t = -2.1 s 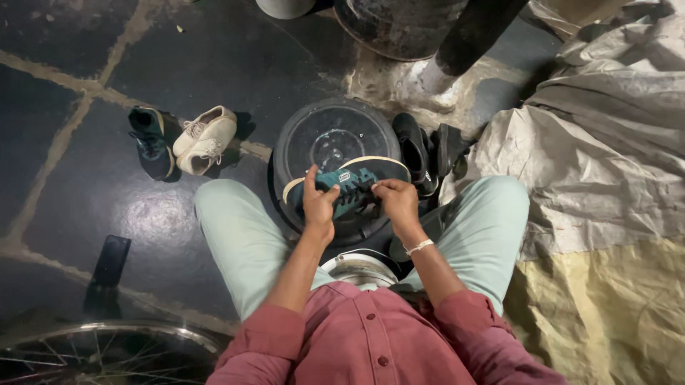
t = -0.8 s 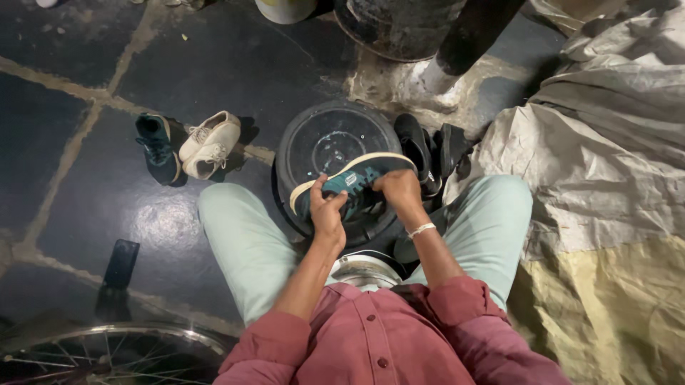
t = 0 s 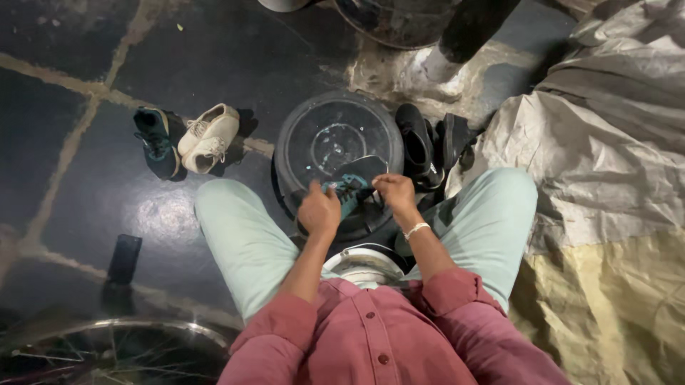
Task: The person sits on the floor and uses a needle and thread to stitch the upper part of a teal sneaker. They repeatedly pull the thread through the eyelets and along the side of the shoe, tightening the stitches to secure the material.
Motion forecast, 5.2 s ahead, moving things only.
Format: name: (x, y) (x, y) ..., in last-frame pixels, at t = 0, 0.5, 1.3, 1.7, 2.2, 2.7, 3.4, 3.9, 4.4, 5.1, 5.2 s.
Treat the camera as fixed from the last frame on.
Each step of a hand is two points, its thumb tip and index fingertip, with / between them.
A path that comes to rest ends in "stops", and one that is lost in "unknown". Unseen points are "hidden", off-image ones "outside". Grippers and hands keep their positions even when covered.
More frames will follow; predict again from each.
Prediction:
teal sneaker with cream sole and black laces: (347, 195) (348, 198) (348, 200) (346, 201) (346, 201) (346, 202) (346, 203) (348, 206) stops
left hand: (332, 193)/(320, 185) (355, 211)/(337, 174) (349, 201)/(344, 181) (350, 195)/(344, 179) (351, 205)/(347, 179) (351, 201)/(345, 183) (354, 207)/(344, 183) (351, 208)/(347, 186) stops
right hand: (375, 182)/(373, 182) (363, 193)/(363, 195) (362, 192)/(365, 189) (361, 193)/(361, 191) (363, 193)/(357, 191) (361, 192)/(357, 193) (358, 192)/(361, 196) (360, 196)/(362, 205) (361, 198)/(362, 203) stops

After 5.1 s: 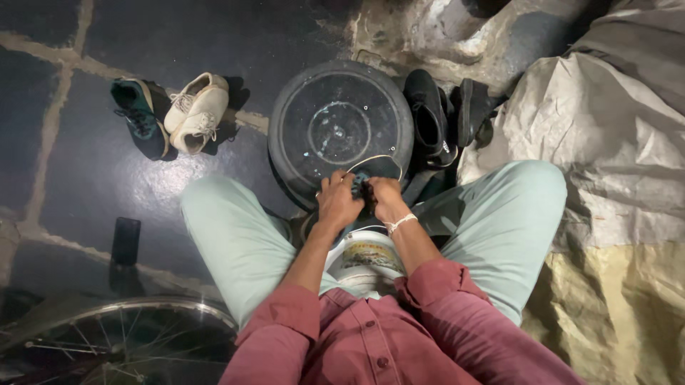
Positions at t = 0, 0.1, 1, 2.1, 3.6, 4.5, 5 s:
teal sneaker with cream sole and black laces: (353, 196) (353, 196) (352, 196) (353, 199) (342, 176) (345, 166) (346, 170)
left hand: (360, 199)/(353, 176) (359, 200)/(352, 177) (354, 195)/(350, 179) (351, 195)/(354, 184) (357, 171)/(358, 150) (361, 167)/(358, 145) (362, 172)/(359, 149)
right hand: (369, 179)/(369, 183) (369, 179)/(369, 182) (366, 180)/(358, 180) (367, 186)/(372, 183) (370, 165)/(367, 163) (364, 159)/(361, 157) (368, 162)/(367, 159)

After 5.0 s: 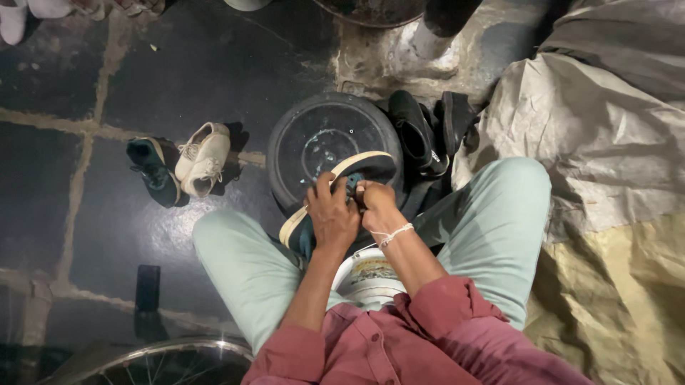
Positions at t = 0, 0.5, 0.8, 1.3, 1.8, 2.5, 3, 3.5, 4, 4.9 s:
teal sneaker with cream sole and black laces: (338, 200) (338, 199) (342, 202) (344, 202) (347, 205) (352, 204) (355, 204) (354, 210) (353, 214) (351, 218)
left hand: (351, 201)/(345, 180) (348, 202)/(343, 179) (349, 204)/(348, 181) (350, 205)/(349, 182) (353, 206)/(353, 184) (357, 205)/(353, 181) (361, 205)/(355, 181) (358, 208)/(356, 189) (358, 209)/(356, 193) (359, 211)/(356, 203)
right hand: (361, 189)/(358, 186) (359, 186)/(353, 190) (365, 188)/(361, 192) (366, 189)/(362, 194) (367, 190)/(372, 195) (366, 192)/(362, 187) (368, 194)/(362, 187) (368, 199)/(362, 194) (367, 201)/(362, 196) (368, 205)/(365, 201)

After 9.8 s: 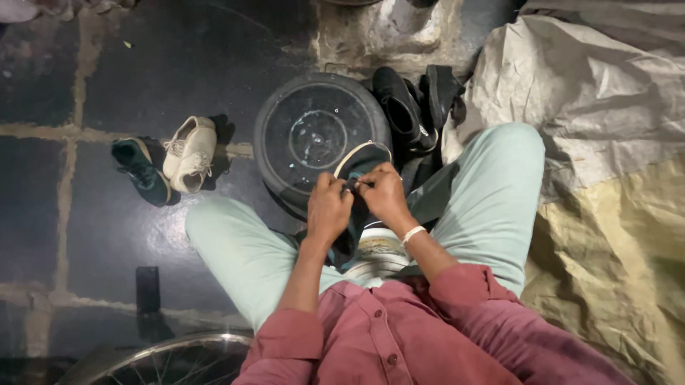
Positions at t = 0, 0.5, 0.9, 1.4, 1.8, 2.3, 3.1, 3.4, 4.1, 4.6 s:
teal sneaker with cream sole and black laces: (351, 198) (353, 199) (356, 206) (352, 206) (354, 205) (355, 205) (354, 200) (356, 198) (340, 187) (334, 185)
left hand: (349, 191)/(344, 184) (352, 193)/(348, 187) (362, 199)/(356, 194) (361, 202)/(356, 194) (364, 202)/(357, 192) (364, 201)/(355, 193) (360, 200)/(353, 187) (362, 199)/(354, 185) (350, 186)/(345, 176) (344, 181)/(338, 170)
right hand: (359, 186)/(362, 180) (359, 185)/(362, 180) (369, 194)/(362, 193) (373, 196)/(367, 195) (372, 193)/(368, 192) (373, 193)/(368, 196) (369, 192)/(367, 188) (371, 189)/(375, 186) (358, 178)/(357, 178) (349, 173)/(348, 174)

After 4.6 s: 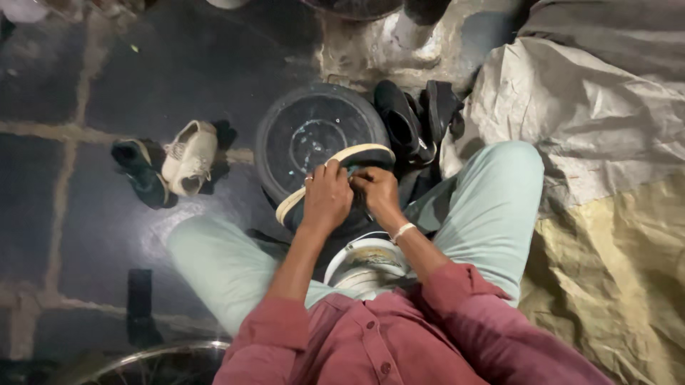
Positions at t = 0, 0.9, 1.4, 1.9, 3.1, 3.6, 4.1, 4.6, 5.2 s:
left hand: (348, 186)/(343, 176) (343, 182)/(340, 174) (342, 181)/(343, 169) (343, 182)/(342, 169) (344, 187)/(339, 172) (339, 191)/(337, 178) (340, 198)/(339, 181) (343, 190)/(338, 178) (345, 183)/(340, 178)

